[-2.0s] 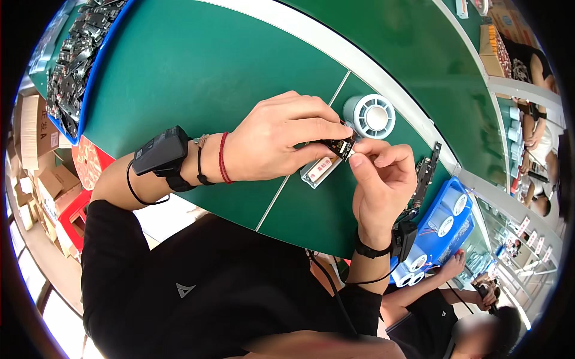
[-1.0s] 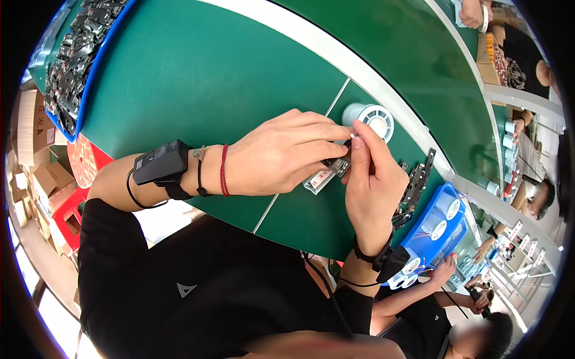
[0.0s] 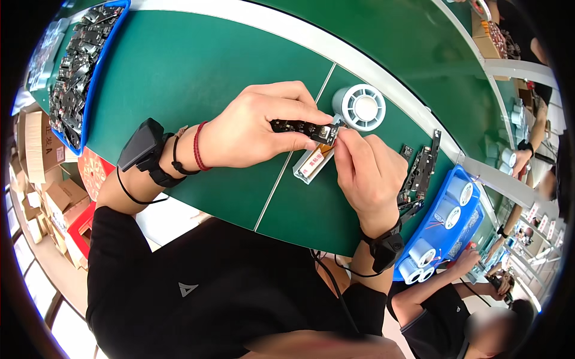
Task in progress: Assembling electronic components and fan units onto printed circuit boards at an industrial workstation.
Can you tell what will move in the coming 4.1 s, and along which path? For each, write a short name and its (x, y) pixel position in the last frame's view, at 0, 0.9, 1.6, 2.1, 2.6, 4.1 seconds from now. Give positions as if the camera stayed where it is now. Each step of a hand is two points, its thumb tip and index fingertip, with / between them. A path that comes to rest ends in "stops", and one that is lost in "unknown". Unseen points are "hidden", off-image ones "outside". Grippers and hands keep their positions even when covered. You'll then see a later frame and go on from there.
narrow black circuit board: (305, 130) (305, 128) (314, 138) (318, 159) (329, 160) hidden
left hand: (306, 147)/(328, 123) (316, 148)/(331, 126) (328, 155)/(329, 137) (330, 137)/(323, 140) (338, 136)/(328, 128) unknown
right hand: (341, 137)/(344, 131) (342, 140)/(342, 122) (348, 144)/(348, 130) (348, 147)/(352, 137) (348, 126)/(350, 122) (209, 113)/(194, 109)

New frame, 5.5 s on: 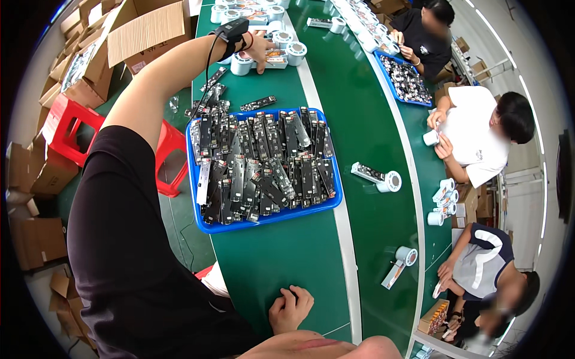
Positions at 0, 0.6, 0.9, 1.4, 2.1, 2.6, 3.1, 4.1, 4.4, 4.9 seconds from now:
bunch of pale blue fan bodies: (268, 57) (278, 69) (330, 253) (320, 249) (323, 283) stops
pale blue handheld fan body: hidden hidden hidden (382, 285) (308, 346) (307, 345) (325, 345) stops
pale blue handheld fan body: hidden hidden hidden (278, 307) (288, 307) (313, 295) stops
narrow black circuit board: hidden hidden hidden hidden hidden outside outside (316, 344) (311, 342) (306, 344)
left hand: (256, 73)/(273, 47) (275, 91)/(298, 65) (308, 270)/(339, 235) (307, 262)/(327, 247) (290, 315)/(316, 299) (291, 349)/(308, 339) outside/(350, 357) (310, 348)/(323, 344) (307, 348)/(322, 345) (298, 350)/(311, 346)
right hand: (286, 297)/(284, 290) (280, 292)/(280, 286) (281, 292)/(284, 288) (384, 293)/(398, 293) (320, 349)/(325, 337) outside/(354, 355) outside (318, 345)/(324, 347) (317, 345)/(323, 347) (311, 349)/(319, 351)

